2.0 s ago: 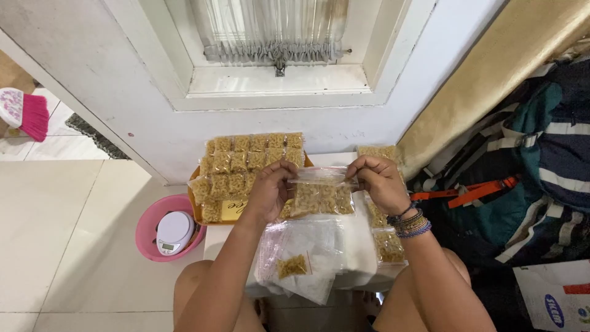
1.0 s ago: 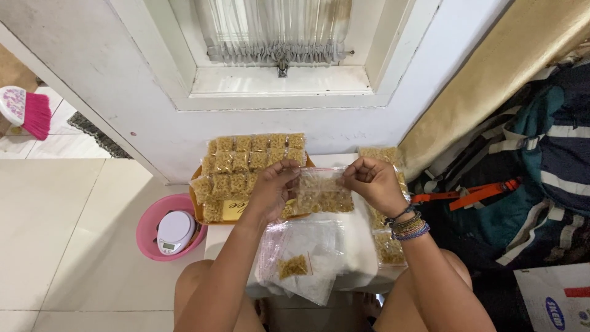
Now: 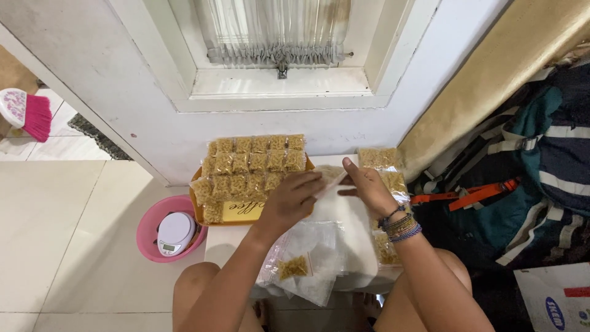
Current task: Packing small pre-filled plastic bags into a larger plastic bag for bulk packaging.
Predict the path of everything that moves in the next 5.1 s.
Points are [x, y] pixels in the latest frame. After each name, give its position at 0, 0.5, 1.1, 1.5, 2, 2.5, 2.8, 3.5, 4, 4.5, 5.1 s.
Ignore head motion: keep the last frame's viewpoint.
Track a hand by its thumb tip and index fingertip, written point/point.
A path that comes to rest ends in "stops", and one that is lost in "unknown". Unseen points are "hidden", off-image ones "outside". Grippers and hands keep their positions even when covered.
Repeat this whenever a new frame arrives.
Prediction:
large zip bag filled with pasta packets: [329, 179] [325, 170] [315, 175] [314, 179] [315, 184] [320, 186] [319, 182] stops
left hand: [312, 196]/[324, 182] [304, 183]/[314, 161] [306, 176]/[295, 185] [305, 189]/[298, 182] [306, 188]/[301, 182] [308, 179]/[297, 189] [309, 176]/[299, 186] [315, 189]/[307, 182] [309, 188]/[300, 185] [311, 190]/[304, 182] [305, 187]/[300, 176]
right hand: [349, 163]/[337, 176] [344, 166]/[342, 171] [334, 173]/[336, 177] [330, 181]/[336, 180] [326, 182]/[332, 180] [331, 178]/[336, 178] [333, 178]/[337, 177] [331, 186]/[336, 179] [334, 185]/[336, 179] [331, 191]/[332, 175] [339, 184]/[338, 174]

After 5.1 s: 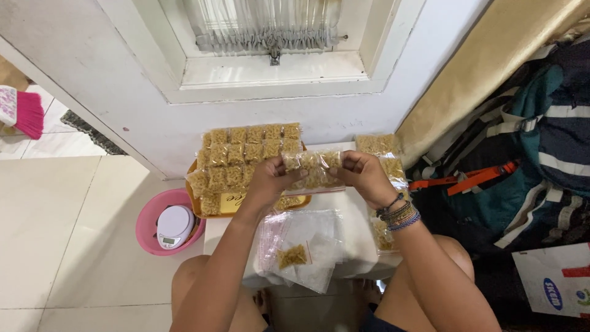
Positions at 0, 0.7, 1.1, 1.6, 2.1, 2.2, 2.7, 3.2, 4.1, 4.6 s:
large zip bag filled with pasta packets: [313, 172] [384, 155] [395, 186] [364, 163] [338, 146] [336, 148] [331, 146] stops
left hand: [301, 177]/[296, 165] [286, 161]/[280, 148] [281, 159]/[275, 147] [287, 161]/[282, 148] [282, 157]/[275, 147] stops
right hand: [335, 173]/[334, 162] [401, 155]/[405, 151] [402, 183]/[406, 181] [372, 160]/[379, 160] [348, 148]/[352, 147] [348, 150]/[350, 149] [344, 148]/[347, 150] [344, 153]/[352, 138] [331, 164]/[314, 157] [332, 165]/[317, 155]

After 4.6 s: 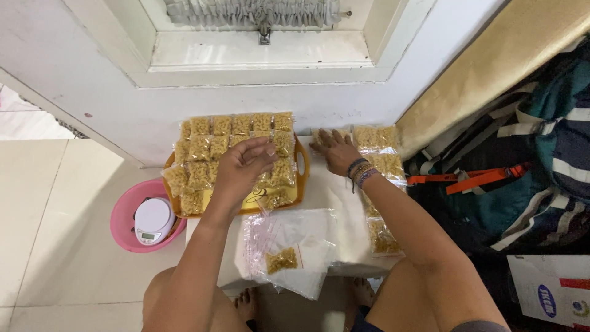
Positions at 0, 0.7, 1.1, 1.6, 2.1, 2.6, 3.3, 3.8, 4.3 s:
large clear zip bag: hidden hidden [288, 223] [286, 219] [286, 218] [282, 190] [289, 184] stops
left hand: [273, 154]/[266, 140] [268, 169]/[268, 154] [284, 215]/[278, 203] [277, 222]/[271, 202] [282, 228]/[283, 202] [277, 187]/[280, 177] [295, 195]/[292, 180] [289, 186]/[287, 162] [290, 192]/[293, 164]
right hand: [330, 157]/[314, 145] [301, 224]/[300, 217] [303, 229]/[304, 224] [299, 228]/[301, 222] [302, 216]/[297, 214] [316, 180]/[313, 176] [314, 177]/[314, 163] [313, 177]/[316, 159] [308, 184]/[309, 171]

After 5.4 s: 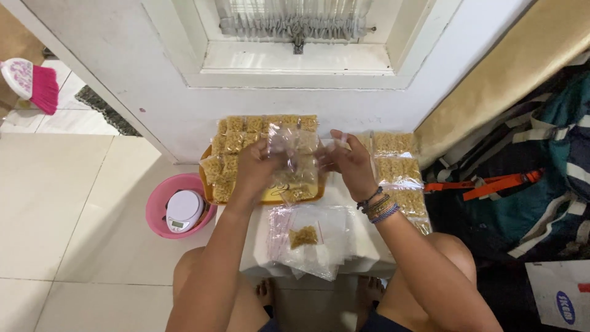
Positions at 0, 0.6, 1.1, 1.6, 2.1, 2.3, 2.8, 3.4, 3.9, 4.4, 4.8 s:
large clear zip bag: [295, 157] [239, 123] [265, 133] [293, 151] [295, 155] [301, 156] [304, 156] [300, 155] [304, 156] stops
small pasta packet: [295, 195] [287, 188] [308, 171] [339, 143] [331, 152] [322, 154] [319, 157] [318, 158] [319, 160] [318, 158] [315, 157]
left hand: [288, 158]/[283, 143] [237, 133]/[228, 120] [260, 137]/[255, 131] [288, 147]/[285, 143] [298, 150]/[296, 147] [301, 155]/[300, 151] [311, 165]/[303, 150] [307, 163]/[302, 153] [316, 157]/[310, 151] [312, 164]/[304, 156] [312, 168]/[306, 156]
right hand: [332, 149]/[334, 131] [297, 203]/[280, 192] [315, 169]/[311, 158] [343, 145]/[349, 137] [332, 154]/[338, 146] [333, 154]/[331, 148] [334, 150]/[325, 148] [324, 164]/[325, 144] stops

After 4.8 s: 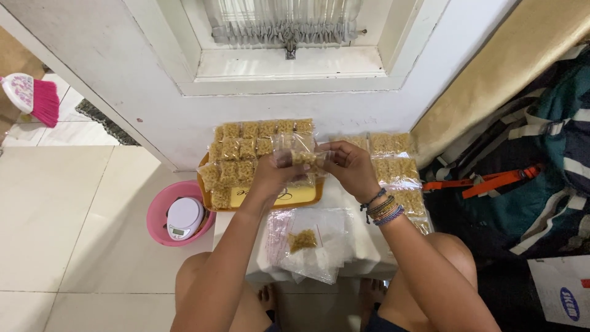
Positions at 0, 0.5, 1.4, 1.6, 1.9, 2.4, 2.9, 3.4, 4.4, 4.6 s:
large clear zip bag: [300, 159] [301, 159] [300, 158] [302, 155] [305, 154] [311, 155] [314, 154] [304, 150] [230, 112] [226, 106]
small pasta packet: [309, 160] [310, 160] [310, 165] [310, 164] [308, 165] [310, 166] [310, 168] [296, 157] [229, 132] [226, 131]
left hand: [306, 170]/[301, 158] [310, 167]/[302, 162] [304, 154]/[305, 159] [305, 149]/[306, 167] [303, 150]/[306, 165] [301, 155]/[305, 164] [303, 160]/[309, 160] [303, 162]/[295, 158] [236, 135]/[225, 124] [233, 133]/[223, 119]
right hand: [320, 165]/[320, 147] [325, 163]/[325, 142] [321, 164]/[321, 145] [326, 158]/[323, 145] [321, 167]/[320, 151] [331, 158]/[326, 151] [325, 162]/[324, 153] [335, 148]/[336, 139] [231, 211]/[232, 211] [227, 213]/[233, 213]

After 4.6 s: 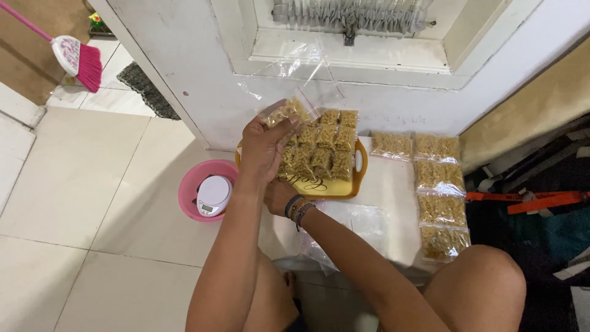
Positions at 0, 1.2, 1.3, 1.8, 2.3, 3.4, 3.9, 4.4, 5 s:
large clear zip bag: [291, 88] [332, 118] [338, 127] [345, 143] [344, 148] stops
small pasta packet: [287, 113] [323, 137] [329, 141] [332, 155] [335, 159] [333, 161] [334, 161] [336, 162] [339, 166]
small pasta packet: hidden [396, 156] [399, 155] [400, 151] [412, 155] [417, 158] [416, 154] [419, 156] [409, 153]
left hand: [295, 116]/[285, 100] [337, 142]/[325, 128] [341, 144]/[333, 129] [343, 157]/[340, 142] [347, 162]/[347, 147] [343, 163]/[342, 147] [344, 162]/[343, 146] [346, 163]/[346, 148] [347, 164]/[347, 150]
right hand: [262, 196]/[267, 196] [381, 161]/[392, 149] [387, 157]/[398, 148] [391, 154]/[393, 142] [395, 157]/[401, 147] [397, 151]/[398, 148] [397, 160]/[408, 143] [398, 155]/[406, 144] [399, 156]/[403, 143]

